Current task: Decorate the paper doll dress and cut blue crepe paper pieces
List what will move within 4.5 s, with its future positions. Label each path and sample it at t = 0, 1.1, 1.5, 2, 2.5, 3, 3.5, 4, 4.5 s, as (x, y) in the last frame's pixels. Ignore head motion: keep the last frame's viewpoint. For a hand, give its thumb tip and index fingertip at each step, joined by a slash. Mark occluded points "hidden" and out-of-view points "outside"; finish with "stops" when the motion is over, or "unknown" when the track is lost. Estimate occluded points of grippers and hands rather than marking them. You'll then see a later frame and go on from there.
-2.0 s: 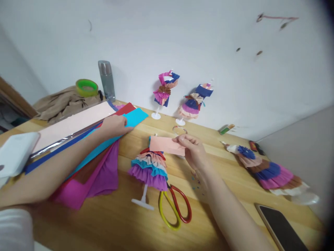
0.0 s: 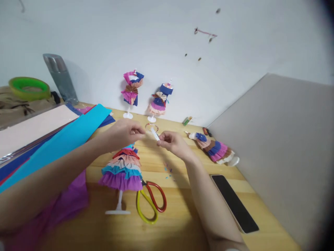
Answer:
white tape roll: (155, 135) (145, 141) (148, 141) (142, 124) (146, 127) (147, 128) (150, 130) (154, 134) (158, 139)
red and yellow scissors: (149, 195) (149, 195) (149, 195) (149, 195) (149, 195) (145, 199) (152, 199) (158, 184) (166, 165)
left hand: (142, 135)/(144, 136) (139, 138)/(137, 141) (142, 143)/(141, 144) (140, 127)/(140, 131) (145, 131)/(143, 134) (147, 132)/(143, 135) (148, 135)/(146, 138) (151, 137)/(151, 141) (155, 142)/(149, 146)
right hand: (156, 143)/(159, 144) (144, 143)/(145, 144) (147, 142)/(148, 137) (153, 174)/(159, 177) (154, 166)/(155, 168) (154, 199)/(149, 191) (159, 209)/(149, 188) unknown

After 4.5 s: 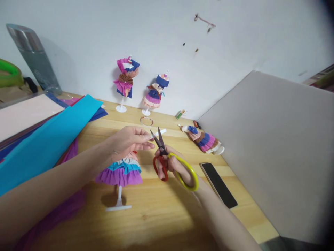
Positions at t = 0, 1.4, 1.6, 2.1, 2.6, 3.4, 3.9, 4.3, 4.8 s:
white tape roll: (159, 133) (148, 131) (150, 145) (150, 141) (148, 144) stops
red and yellow scissors: (168, 159) (157, 189) stops
small strip of tape: hidden hidden hidden hidden (146, 135) (152, 144) (136, 168) (134, 175) (130, 178)
left hand: (155, 137)/(149, 141) (143, 139)/(140, 138) (143, 150)/(141, 150) (144, 140)/(139, 140) (143, 135)/(141, 137) (145, 137)/(150, 128) (127, 164)/(130, 163) (135, 179)/(130, 182) (117, 182)/(114, 197)
right hand: (171, 157)/(157, 157) (167, 174)/(161, 168) (165, 152)/(156, 147) (158, 147)/(155, 149) (151, 141)/(148, 136) (158, 146)/(159, 152) (140, 172)/(142, 176) (137, 178)/(140, 183) (146, 164)/(143, 168)

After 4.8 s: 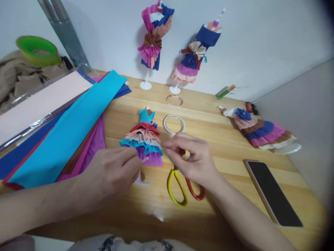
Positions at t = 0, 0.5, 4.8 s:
small strip of tape: (148, 158) (152, 149) (149, 143)
left hand: (134, 160)/(131, 173) (137, 153)/(134, 162) unknown
right hand: (168, 148)/(164, 151) (165, 151)/(159, 153) (155, 149)/(151, 155)

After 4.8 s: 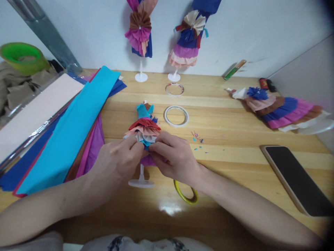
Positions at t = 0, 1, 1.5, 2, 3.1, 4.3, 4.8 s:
right hand: (153, 148)/(151, 154) (154, 150)/(148, 154) (153, 147)/(149, 151) (154, 148)/(149, 150) (156, 145)/(152, 151) (160, 144)/(150, 143) (162, 137)/(158, 143)

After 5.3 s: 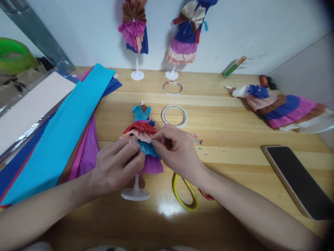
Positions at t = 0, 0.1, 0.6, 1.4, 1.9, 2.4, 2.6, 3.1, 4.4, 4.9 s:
red and yellow scissors: (186, 188) (186, 188) (186, 188) (186, 188) (186, 188) (186, 188) (186, 188) (186, 188) (182, 169) (176, 155)
left hand: (139, 156)/(143, 160) (140, 158)/(144, 161) (141, 161)/(143, 161) (141, 162)/(143, 161) (141, 161)/(143, 160) (141, 157)/(144, 157) (139, 156)/(143, 158) (143, 150)/(146, 146) (143, 148)/(149, 147) (143, 147)/(150, 148)
right hand: (155, 141)/(153, 146) (155, 141)/(153, 146) (158, 147)/(144, 154) (157, 149)/(141, 149) (157, 148)/(143, 151) (154, 150)/(146, 150) (151, 153)/(147, 155) (170, 154)/(164, 142) (178, 177)/(172, 157) (179, 157)/(168, 144)

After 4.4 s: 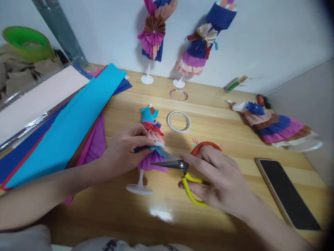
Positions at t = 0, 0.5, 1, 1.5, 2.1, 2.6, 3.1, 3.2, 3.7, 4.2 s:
red and yellow scissors: (188, 169) (183, 155) (182, 155) (181, 156) (181, 159) (180, 159) (188, 161) (191, 162) (189, 172) (193, 191)
left hand: (153, 146)/(159, 146) (152, 146)/(159, 146) (149, 145)/(157, 146) (153, 146)/(156, 147) (149, 145)/(156, 147) (151, 145)/(155, 147) (153, 146)/(156, 147) (153, 147)/(156, 146) (149, 148)/(153, 147) (148, 148)/(150, 152)
right hand: (183, 176)/(179, 157) (185, 157)/(175, 145) (185, 156)/(175, 146) (184, 159)/(175, 148) (179, 162)/(175, 151) (179, 164)/(175, 149) (185, 165)/(183, 153) (191, 165)/(187, 154) (191, 183)/(190, 160) (179, 155)/(170, 151)

